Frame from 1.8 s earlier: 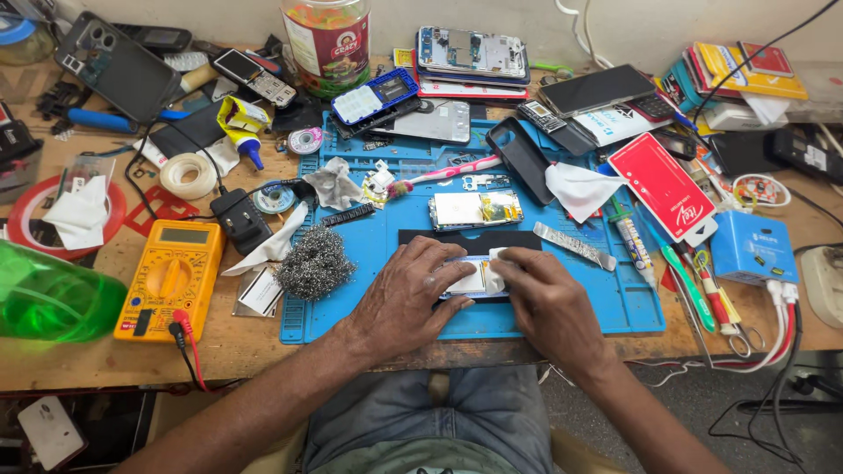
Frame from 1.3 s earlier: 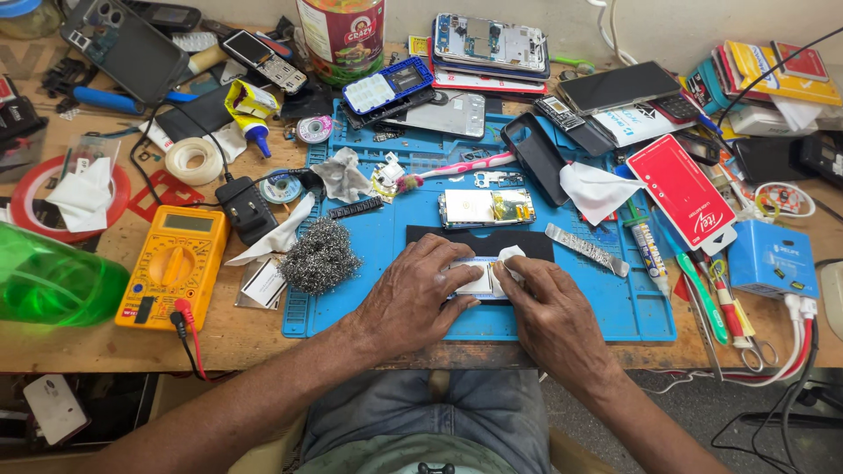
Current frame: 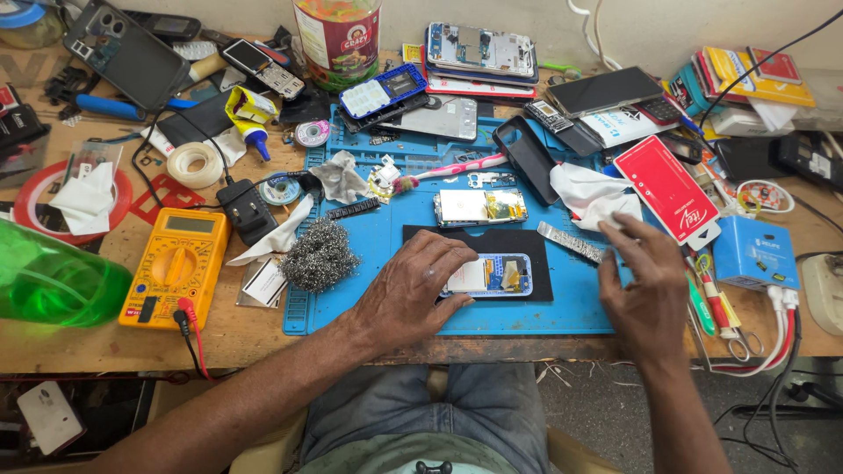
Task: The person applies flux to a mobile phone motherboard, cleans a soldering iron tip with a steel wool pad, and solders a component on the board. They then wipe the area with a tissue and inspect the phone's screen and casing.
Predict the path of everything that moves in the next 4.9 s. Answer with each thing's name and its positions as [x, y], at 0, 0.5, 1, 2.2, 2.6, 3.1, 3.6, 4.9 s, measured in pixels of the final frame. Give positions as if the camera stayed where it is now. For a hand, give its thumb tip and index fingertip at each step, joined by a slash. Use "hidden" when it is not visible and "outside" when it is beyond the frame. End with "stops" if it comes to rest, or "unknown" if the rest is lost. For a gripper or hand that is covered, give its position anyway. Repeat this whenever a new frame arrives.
light blue keypad phone body: [483, 275] [486, 274] [485, 274] [486, 278] [495, 281] [502, 285] [484, 283] [508, 285]
left hand: [467, 303]/[471, 258] [467, 303]/[474, 256] [468, 303]/[475, 255] [461, 302]/[460, 259] [462, 299]/[461, 267] [462, 276]/[468, 253] [440, 288]/[446, 251] [507, 297]/[510, 255]
right hand: [610, 250]/[608, 221] [527, 301]/[532, 271] [489, 323]/[497, 279] [499, 333]/[507, 277] [542, 318]/[555, 269] [517, 317]/[527, 271] [476, 297]/[463, 243] [543, 276]/[553, 217]

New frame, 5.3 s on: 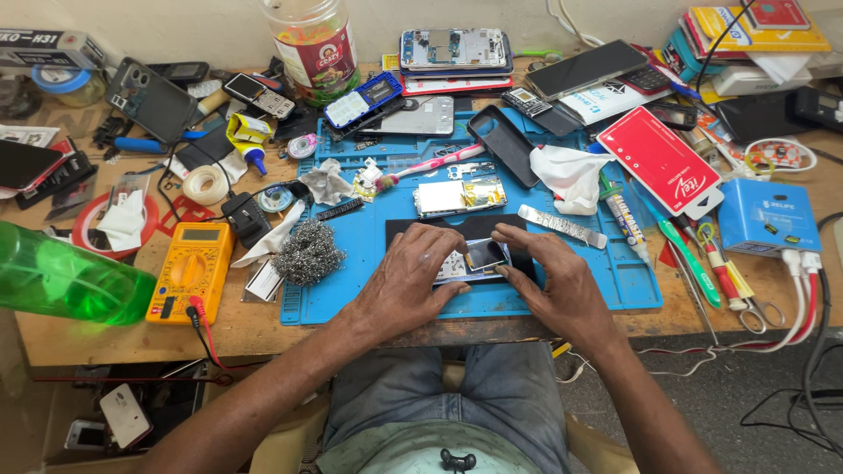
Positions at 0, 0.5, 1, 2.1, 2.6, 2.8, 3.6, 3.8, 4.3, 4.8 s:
light blue keypad phone body: [466, 262] [463, 263] [466, 257] [461, 274] [457, 274] [459, 263] [439, 155] [433, 164] stops
white crumpled tissue: [564, 163] [564, 163] [564, 163] [564, 163] [564, 163] [564, 163] [564, 163] [549, 159] [548, 147] [548, 147]
red phone battery: hidden hidden hidden hidden hidden hidden hidden hidden [554, 184] [566, 205]
left hand: [466, 293]/[465, 247] [465, 292]/[461, 243] [466, 283]/[461, 239] [469, 262]/[467, 253] [461, 253]/[466, 247] [461, 260]/[456, 231] [429, 141]/[433, 146] [418, 147]/[431, 149] [412, 151]/[438, 148] [414, 149]/[435, 156]
right hand: [503, 273]/[502, 225] [489, 274]/[487, 226] [488, 271]/[508, 209] [483, 262]/[482, 237] [477, 262]/[477, 233] [482, 251]/[482, 227] [583, 193]/[584, 167] [566, 196]/[560, 186] [573, 193]/[566, 176] [559, 215]/[557, 195]

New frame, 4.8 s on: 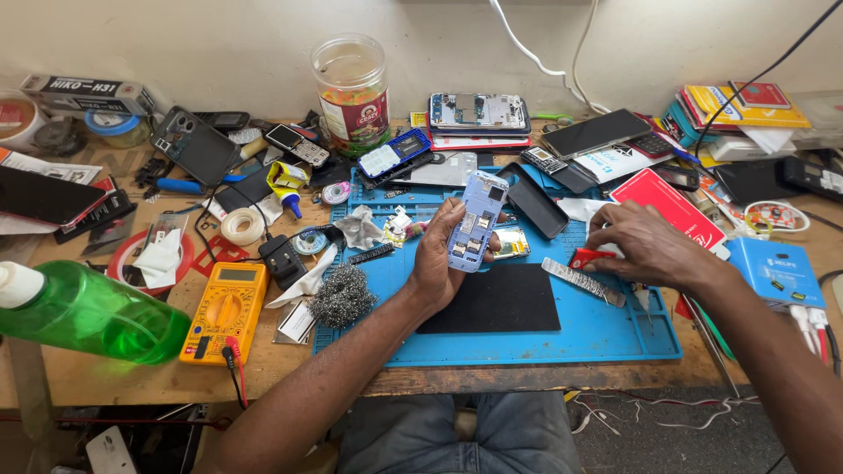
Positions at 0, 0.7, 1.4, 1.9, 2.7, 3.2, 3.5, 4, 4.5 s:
light blue keypad phone body: [477, 221] [475, 224] [487, 231] [486, 231] [484, 217] [490, 226] [488, 233] [493, 233] [496, 235]
white wiping tissue: [606, 240] [585, 229] [591, 235] stops
red phone battery: [593, 259] [611, 220] [518, 233] [477, 252] hidden hidden hidden hidden hidden
left hand: [457, 204]/[476, 211] [456, 206]/[479, 208] [466, 211]/[488, 215] [463, 212]/[484, 219] [460, 210]/[475, 205] [489, 220]/[489, 216] [487, 221]/[486, 220] [499, 244]/[490, 218] [501, 246]/[492, 219]
right hand: [587, 269]/[583, 249] [609, 225]/[602, 215] [520, 247]/[513, 219] [490, 252]/[485, 229] [475, 250]/[481, 221] [500, 254]/[496, 226] [503, 251]/[495, 235] [517, 248]/[502, 237] [511, 253]/[503, 241]

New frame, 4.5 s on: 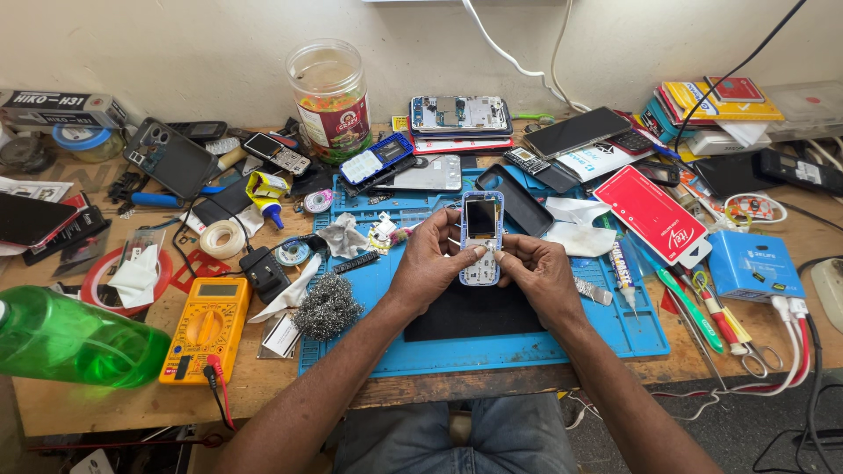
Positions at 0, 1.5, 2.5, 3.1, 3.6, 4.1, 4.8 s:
light blue keypad phone body: [481, 238] [454, 210] [454, 211] [466, 201] [464, 203] [471, 206] [470, 217]
left hand: [486, 250]/[476, 222] [454, 189]/[449, 182] [454, 193]/[450, 185] [468, 216]/[461, 197] [464, 217]/[461, 205] [473, 221]/[465, 202] [461, 202]/[461, 206]
right hand: [496, 256]/[489, 244] [472, 222]/[464, 214] [469, 225]/[463, 220] [480, 216]/[473, 210] [479, 219]/[472, 213] [488, 198]/[484, 185] [478, 210]/[474, 201]

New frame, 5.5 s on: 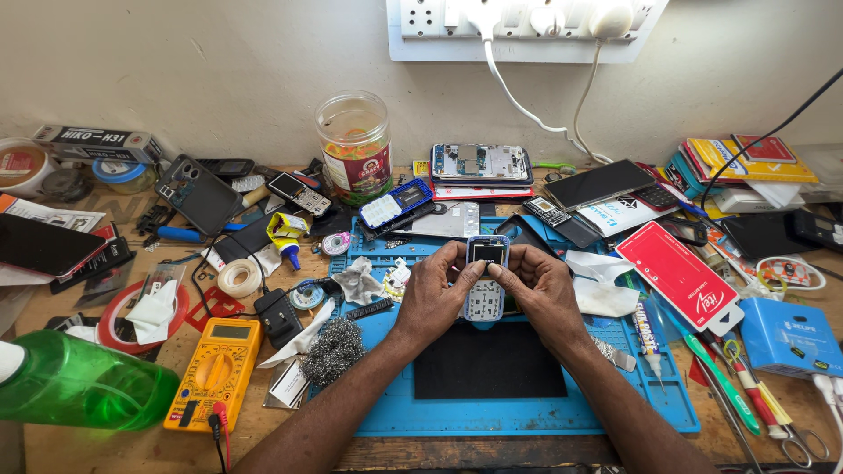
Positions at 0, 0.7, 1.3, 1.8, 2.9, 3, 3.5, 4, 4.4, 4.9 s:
light blue keypad phone body: [485, 279] [381, 200] [320, 179] [336, 186] [363, 199] [391, 207] [478, 272] [484, 273] [485, 280] [488, 283]
dark blue phone front casing with white keypad: [395, 204] [395, 204] [395, 204] [392, 207] [502, 297] [468, 342] [482, 368] stops
left hand: [483, 265]/[479, 264] [359, 190]/[363, 188] [294, 169]/[301, 166] [312, 167]/[321, 166] [350, 183]/[355, 177] [378, 191]/[385, 186] [470, 253]/[473, 253] [468, 255]/[479, 253] [478, 266]/[478, 260] [480, 267]/[482, 259]
right hand: [494, 272]/[491, 263] [668, 206]/[660, 200] [443, 203]/[419, 175] [428, 196]/[386, 178] [519, 306]/[495, 295] [520, 362]/[493, 339] [509, 274]/[507, 247] [494, 264]/[489, 259] [497, 270]/[492, 265] [494, 272]/[492, 265]

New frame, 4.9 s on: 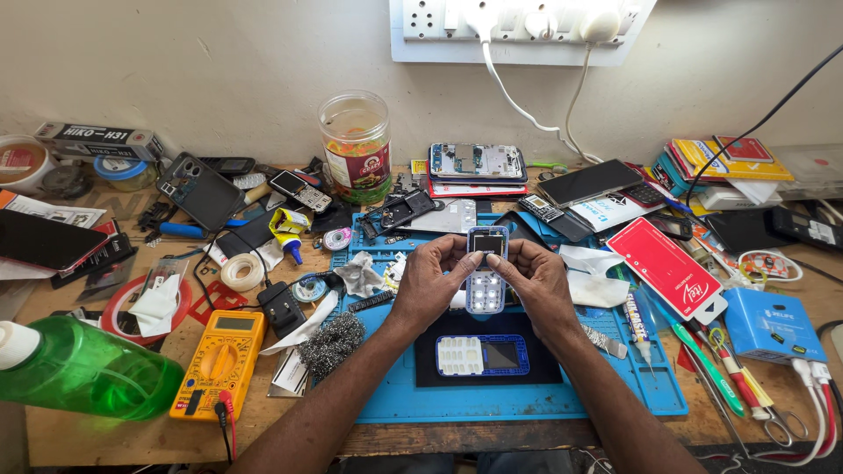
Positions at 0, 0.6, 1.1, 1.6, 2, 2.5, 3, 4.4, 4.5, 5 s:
left hand: [479, 255]/[480, 248] [477, 255]/[482, 251] [480, 256]/[478, 251] [480, 258]/[479, 250] [476, 254]/[476, 249] [481, 257]/[477, 247] [486, 264]/[478, 249] [475, 252]/[458, 217] [476, 253]/[462, 215] [471, 248]/[469, 218]
right hand: [492, 261]/[490, 255] [500, 257]/[497, 252] [492, 264]/[488, 261] [492, 263]/[489, 259] [500, 259]/[489, 252] [495, 259]/[489, 249] [500, 256]/[507, 234] [492, 263]/[496, 257] stops

